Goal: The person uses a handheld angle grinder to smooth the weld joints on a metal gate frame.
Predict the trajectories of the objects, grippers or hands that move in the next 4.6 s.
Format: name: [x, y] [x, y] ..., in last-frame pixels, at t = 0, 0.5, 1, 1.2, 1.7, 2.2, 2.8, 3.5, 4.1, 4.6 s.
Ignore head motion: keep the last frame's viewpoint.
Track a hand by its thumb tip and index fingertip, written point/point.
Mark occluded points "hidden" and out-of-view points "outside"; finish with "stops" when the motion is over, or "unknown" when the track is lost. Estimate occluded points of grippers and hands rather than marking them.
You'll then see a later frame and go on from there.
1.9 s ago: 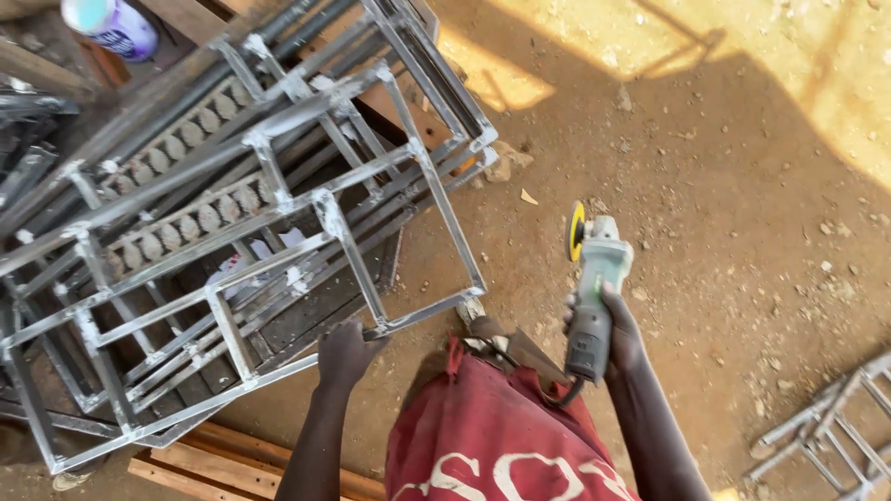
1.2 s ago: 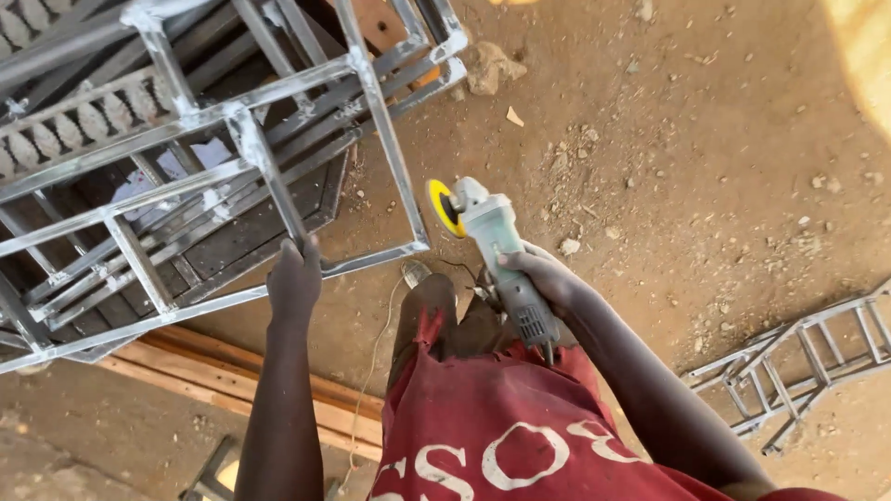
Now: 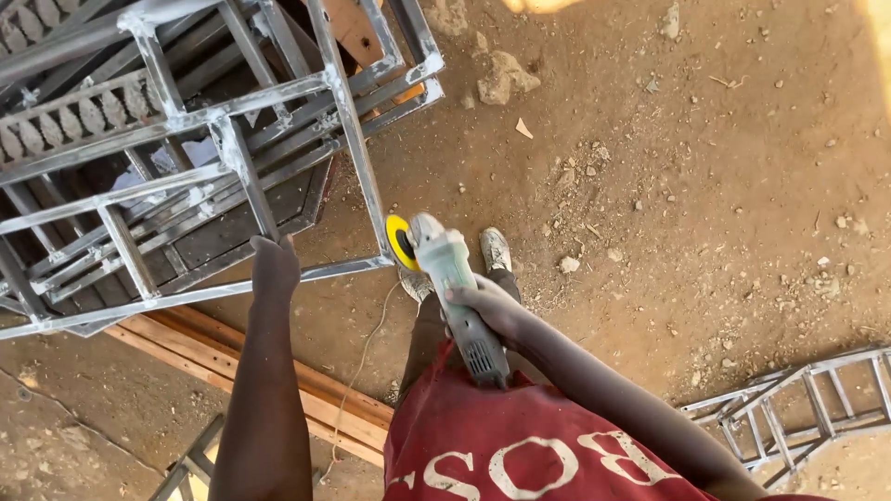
angle grinder with yellow disc: [452, 289] [459, 313] [453, 297] [452, 294] [445, 294] [440, 301] [446, 318] [450, 319] stops
welded metal gate frame: [118, 170] [128, 171] [144, 176] [143, 171] [139, 185] [128, 187] [127, 199] stops
left hand: [287, 237]/[274, 245] [288, 232]/[277, 240] [294, 235]/[282, 241] [292, 237]/[279, 242] [299, 244]/[276, 242] [352, 272]/[341, 263] [353, 269]/[341, 269] stops
right hand: [445, 299]/[443, 291] [446, 314]/[449, 312] [438, 307]/[442, 301] [435, 306]/[440, 298] [426, 302]/[432, 291] [422, 310]/[429, 300] [435, 322]/[435, 310] [440, 327]/[440, 319] [440, 324]/[438, 315] [439, 331]/[439, 323]

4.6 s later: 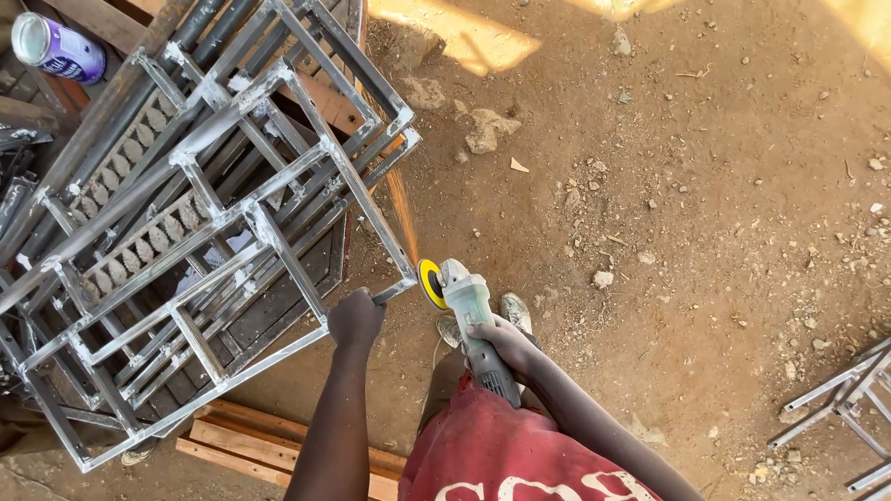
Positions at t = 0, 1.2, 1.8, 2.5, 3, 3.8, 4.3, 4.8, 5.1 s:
angle grinder with yellow disc: [475, 324] [480, 331] [472, 325] [468, 317] [484, 325] [455, 299] [435, 255] [413, 263] [396, 242]
welded metal gate frame: [182, 277] [198, 278] [199, 278] [202, 277] [204, 279] [189, 300] [184, 304] [192, 323] [191, 329]
left hand: [377, 304]/[372, 305] [378, 303]/[373, 303] [377, 307]/[373, 308] [377, 309]/[371, 307] [383, 312]/[374, 314] [382, 345]/[373, 345] [422, 322]/[411, 313] [412, 343]/[412, 363] [407, 361]/[411, 384]
right hand: [465, 331]/[465, 328] [469, 341]/[469, 336] [458, 333]/[461, 326] [451, 327]/[459, 320] [483, 328]/[481, 326] [454, 303]/[450, 302] [435, 262]/[430, 261] [416, 274]/[413, 269] [392, 251]/[388, 248]

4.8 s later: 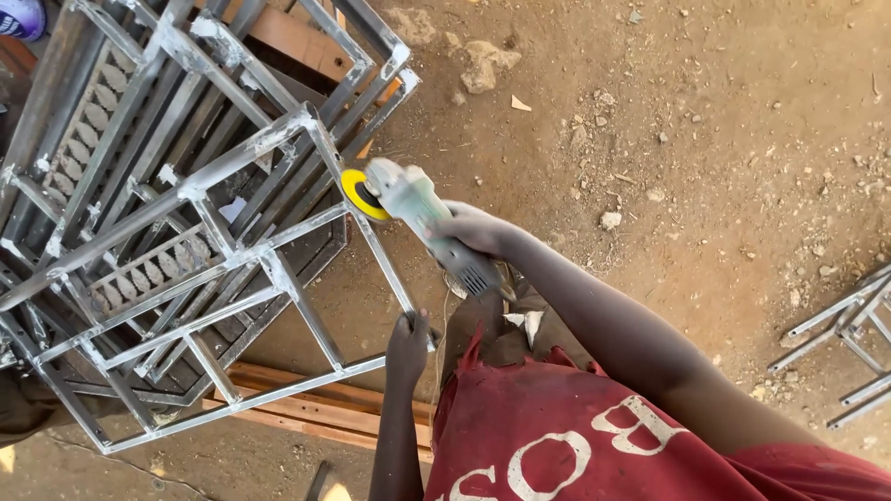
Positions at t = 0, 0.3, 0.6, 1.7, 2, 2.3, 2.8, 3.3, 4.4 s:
angle grinder with yellow disc: [422, 223] [402, 202] [411, 220] [395, 193] [413, 226] [422, 248] [424, 231] [410, 225] [417, 208]
left hand: [427, 306]/[428, 325] [423, 324]/[429, 346] [424, 323]/[431, 343] [424, 343]/[429, 363] [425, 350]/[426, 372] [432, 345]/[429, 363] [438, 324]/[434, 334] [437, 344]/[432, 352] [438, 342]/[432, 352]
right hand: [427, 235]/[422, 229] [399, 212]/[394, 208] [405, 229]/[402, 226] [385, 194]/[386, 198] [410, 234]/[411, 233] [417, 255]/[418, 253] [420, 251]/[425, 233] [406, 241]/[409, 232] [406, 211]/[408, 220]

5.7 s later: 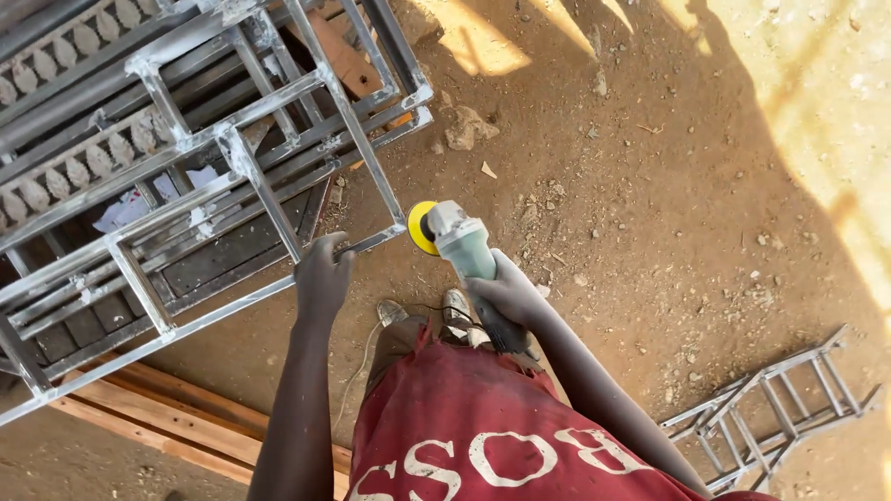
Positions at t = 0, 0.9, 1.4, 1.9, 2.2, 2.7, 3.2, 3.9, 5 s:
angle grinder with yellow disc: [471, 264] [394, 289] [321, 320] [312, 329] [368, 308] [421, 296] stops
welded metal gate frame: [125, 205] [120, 226] stops
left hand: [349, 255]/[344, 237] [390, 346]/[407, 348] [341, 361]/[392, 349] [338, 361]/[381, 353] [387, 355]/[415, 354] [442, 349]/[460, 347] [449, 350]/[464, 341] [453, 340]/[468, 337] [458, 342]/[455, 323]
right hand: [464, 284]/[474, 269] [393, 324]/[418, 289] [339, 343]/[358, 304] [322, 353]/[352, 318] [362, 342]/[398, 311] [410, 333]/[444, 304] stops

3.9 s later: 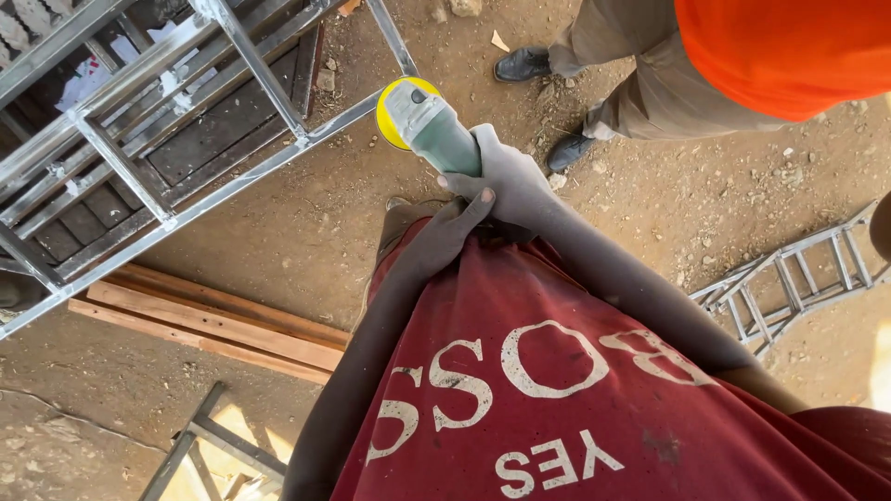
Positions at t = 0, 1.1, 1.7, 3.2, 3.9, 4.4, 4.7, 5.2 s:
angle grinder with yellow disc: [445, 143] [444, 149] [438, 156] [362, 180] [353, 181] [371, 175] [432, 128] [409, 42]
left hand: [487, 185]/[500, 191] [491, 191]/[483, 180] [492, 188]/[479, 178] [406, 182]/[407, 196] [391, 195]/[390, 213] [418, 182]/[406, 195] [469, 180]/[452, 175] [451, 86]/[431, 85]
right hand: [444, 179]/[473, 148] [440, 192]/[465, 158] [443, 193]/[461, 163] [375, 208]/[394, 183] [355, 213]/[382, 188] [379, 207]/[404, 178] [422, 161]/[455, 139] [394, 67]/[430, 54]

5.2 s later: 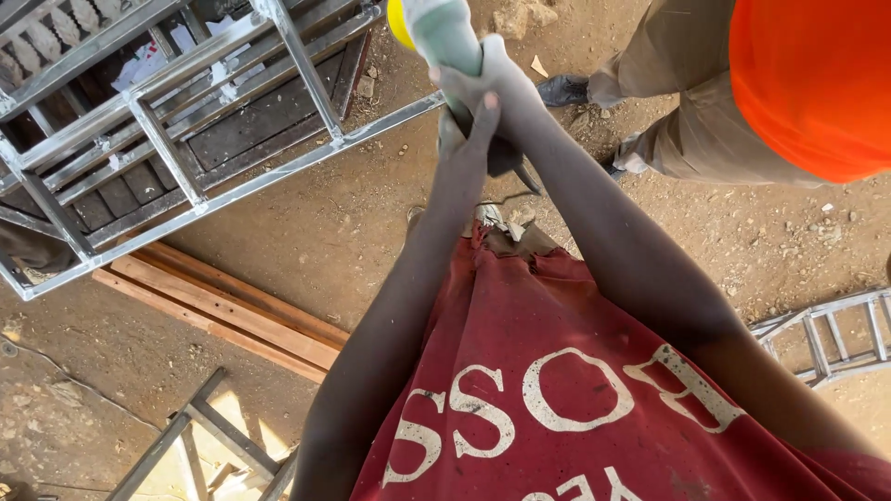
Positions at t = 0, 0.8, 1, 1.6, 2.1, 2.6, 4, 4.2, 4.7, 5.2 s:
angle grinder with yellow disc: [454, 56] [445, 64] [435, 55] [478, 136] [480, 141] [456, 153] [479, 143] [475, 150] [451, 155] [475, 163]
left hand: [491, 102]/[469, 99] [483, 89]/[446, 97] [467, 84]/[430, 94] [539, 158]/[508, 176] [521, 158]/[509, 185] [507, 163]/[492, 183] [522, 177]/[501, 192] [521, 180]/[499, 190] [503, 180]/[484, 194] [511, 175]/[497, 193]
right hand: [436, 78]/[472, 69] [431, 109]/[456, 75] [425, 111]/[445, 78] [483, 173]/[499, 138] [481, 189]/[505, 138] [473, 191]/[481, 150] [481, 202]/[504, 151] [480, 198]/[504, 148] [469, 192]/[492, 143] [478, 196]/[495, 160]

